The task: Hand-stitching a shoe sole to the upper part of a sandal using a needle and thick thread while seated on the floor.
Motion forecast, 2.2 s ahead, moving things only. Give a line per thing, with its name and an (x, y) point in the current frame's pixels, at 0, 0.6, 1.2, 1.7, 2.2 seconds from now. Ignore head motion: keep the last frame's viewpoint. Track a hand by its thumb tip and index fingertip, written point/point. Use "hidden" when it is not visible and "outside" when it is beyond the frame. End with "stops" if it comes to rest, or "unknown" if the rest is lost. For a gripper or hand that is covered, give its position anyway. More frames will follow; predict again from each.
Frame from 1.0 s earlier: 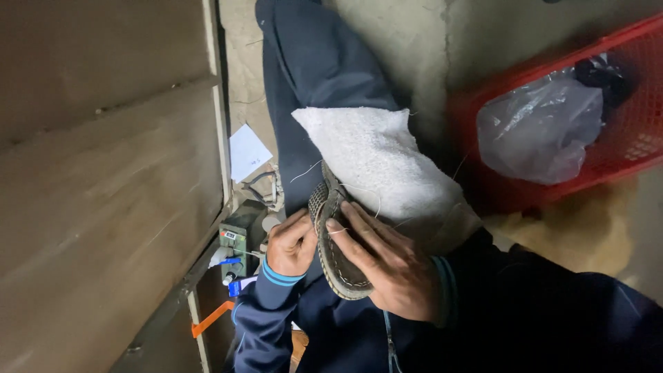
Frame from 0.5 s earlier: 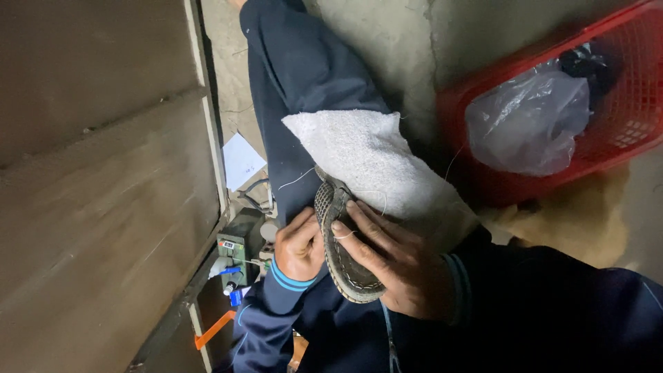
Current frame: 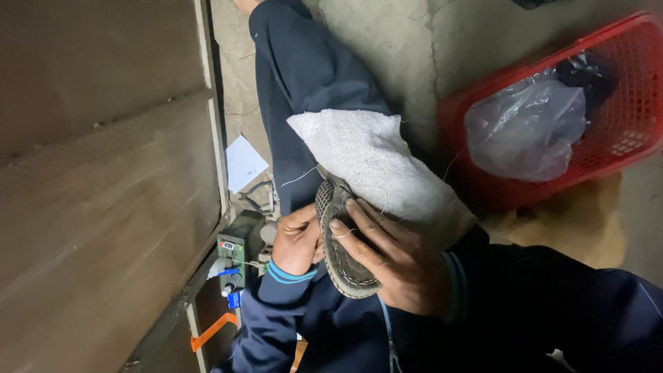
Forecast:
dark sandal with stitched sole: (343, 238) (317, 231) (329, 226) (328, 230) (314, 235)
thick white thread: (345, 232) (329, 190) (319, 210) (327, 197) (311, 201)
left hand: (328, 212)/(338, 208) (313, 223)/(305, 197) (305, 213)/(308, 190) (304, 212)/(312, 193) (288, 221)/(275, 243)
right hand: (369, 243)/(336, 225) (409, 168)/(407, 153) (337, 218)/(330, 218) (338, 204)/(320, 183) (327, 203)/(315, 182)

